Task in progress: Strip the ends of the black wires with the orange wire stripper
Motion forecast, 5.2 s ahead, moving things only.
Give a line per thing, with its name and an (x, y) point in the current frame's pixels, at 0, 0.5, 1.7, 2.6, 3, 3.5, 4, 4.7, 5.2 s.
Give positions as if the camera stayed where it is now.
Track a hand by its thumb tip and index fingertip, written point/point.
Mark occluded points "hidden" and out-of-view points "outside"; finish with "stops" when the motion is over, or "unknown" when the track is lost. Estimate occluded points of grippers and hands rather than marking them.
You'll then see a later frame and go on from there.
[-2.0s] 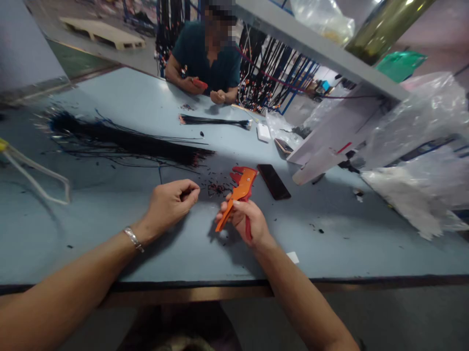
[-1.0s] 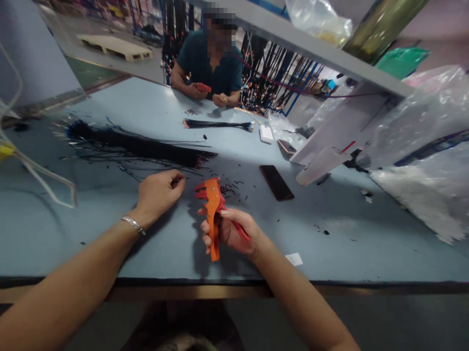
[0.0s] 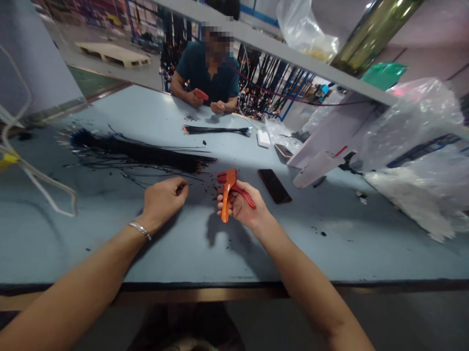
orange wire stripper: (229, 188) (229, 195) (241, 222) (224, 198) (232, 209) (236, 214) (223, 200) (223, 204) (239, 202)
left hand: (186, 186)/(188, 187) (188, 187)/(190, 190) (190, 189)/(191, 190) (190, 189)/(191, 191) (191, 190)/(192, 192) (191, 189)/(192, 191) (191, 191)/(192, 193) (196, 186)/(197, 188) (198, 190)/(199, 192)
right hand: (235, 183)/(223, 189) (232, 190)/(222, 196) (247, 231)/(241, 234) (224, 196)/(221, 203) (233, 209)/(228, 216) (235, 218)/(230, 222) (224, 199)/(220, 205) (233, 210)/(215, 213) (228, 231)/(221, 203)

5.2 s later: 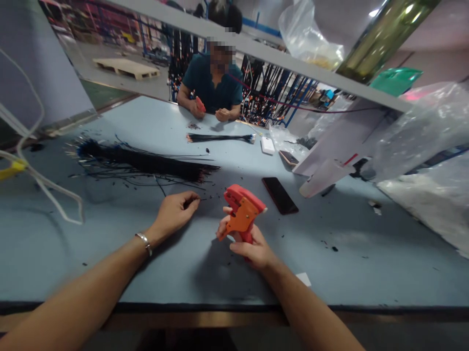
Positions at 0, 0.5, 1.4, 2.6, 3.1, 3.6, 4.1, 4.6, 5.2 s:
orange wire stripper: (242, 214) (238, 211) (240, 212) (229, 218) (229, 218) (229, 223) stops
right hand: (230, 247)/(223, 216) (226, 240)/(221, 224) (239, 239)/(221, 224) (228, 238)/(214, 232) (227, 240)/(215, 233) (230, 246)/(213, 242) (226, 250)/(213, 246) (226, 249)/(215, 249) (226, 248)/(219, 252)

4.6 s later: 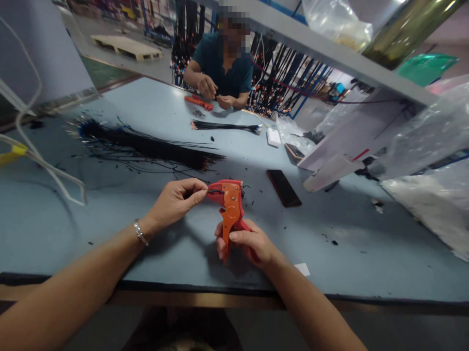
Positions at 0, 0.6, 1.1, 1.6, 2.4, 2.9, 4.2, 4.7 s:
orange wire stripper: (232, 213) (233, 213) (232, 213) (229, 214) (229, 211) (258, 199) (232, 204) (230, 204)
black wire with blue connector: (207, 190) (207, 190) (207, 190) (205, 191) (205, 189) (202, 181) (177, 182) (175, 183)
left hand: (209, 192)/(207, 196) (207, 192)/(209, 196) (207, 192)/(209, 196) (205, 191)/(207, 196) (206, 190)/(207, 195) (200, 183)/(199, 189) (210, 198)/(203, 206) (213, 200)/(210, 208)
right hand: (229, 236)/(218, 235) (230, 235)/(222, 238) (227, 234)/(222, 240) (221, 233)/(219, 240) (219, 227)/(222, 241) (249, 209)/(242, 217) (220, 228)/(218, 215) (219, 227)/(217, 216)

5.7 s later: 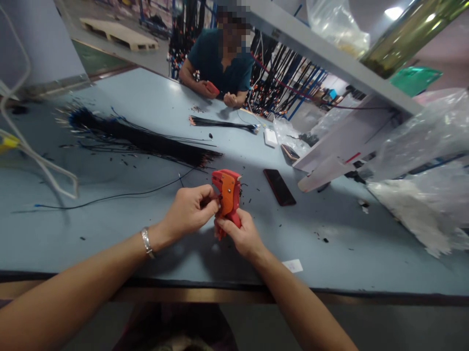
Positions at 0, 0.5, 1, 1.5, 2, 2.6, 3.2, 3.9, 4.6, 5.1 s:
orange wire stripper: (228, 201) (225, 199) (225, 198) (260, 195) (252, 196) (247, 196) (252, 197) (253, 195) (260, 192) (275, 192)
black wire with blue connector: (150, 191) (150, 191) (150, 191) (143, 192) (144, 192) (137, 204) (119, 191) (181, 198) (202, 226) (226, 199)
left hand: (216, 202)/(213, 211) (217, 197)/(213, 207) (217, 194)/(212, 203) (204, 184)/(205, 185) (212, 192)/(215, 195) (211, 202)/(213, 204) (130, 224)/(138, 231) (202, 156)/(200, 164) (229, 195)/(229, 190) (223, 199)/(219, 206)
right hand: (217, 219)/(219, 222) (216, 215)/(220, 223) (214, 210)/(221, 221) (259, 203)/(249, 198) (241, 214)/(236, 204) (238, 215)/(231, 205) (243, 214)/(235, 205) (244, 210)/(237, 201) (250, 209)/(245, 194) (266, 203)/(262, 192)

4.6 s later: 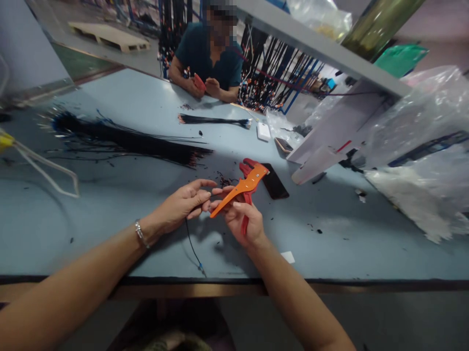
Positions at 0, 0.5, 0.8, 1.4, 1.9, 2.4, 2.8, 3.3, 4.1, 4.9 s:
orange wire stripper: (245, 186) (260, 185) (252, 186) (241, 188) (242, 188) (244, 188) (237, 192) (220, 204) stops
black wire with blue connector: (187, 223) (211, 195) (205, 196) (206, 201) (170, 191) (177, 178) (148, 183) (164, 190) (164, 192) (169, 191)
left hand: (214, 191)/(217, 187) (208, 195)/(205, 203) (184, 192)/(193, 198) (199, 198)/(213, 187) (204, 199)/(210, 199) (204, 198)/(204, 202) (188, 177)/(189, 178) (193, 181)/(197, 181) (193, 185)/(195, 188) (196, 187)/(197, 190)
right hand: (234, 204)/(229, 189) (252, 197)/(247, 187) (246, 199)/(239, 190) (236, 201)/(227, 192) (236, 202)/(227, 193) (238, 201)/(229, 191) (235, 210)/(222, 199) (221, 231)/(204, 221) (219, 237)/(204, 223) (219, 235)/(207, 226)

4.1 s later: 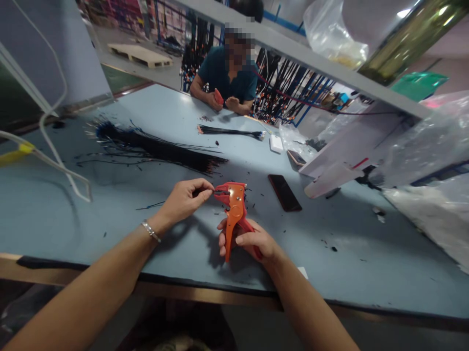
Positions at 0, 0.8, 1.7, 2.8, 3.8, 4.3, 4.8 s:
orange wire stripper: (236, 212) (239, 212) (238, 214) (237, 214) (236, 214) (236, 212) (264, 199)
left hand: (213, 191)/(213, 194) (216, 193)/(215, 196) (216, 195)/(215, 198) (213, 194)/(214, 198) (214, 194)/(214, 199) (214, 193)/(213, 198) (205, 183)/(204, 189)
right hand: (236, 242)/(221, 228) (237, 240)/(225, 230) (234, 241)/(228, 244) (232, 237)/(228, 239) (227, 233)/(226, 240) (226, 229)/(231, 241) (253, 209)/(249, 216)

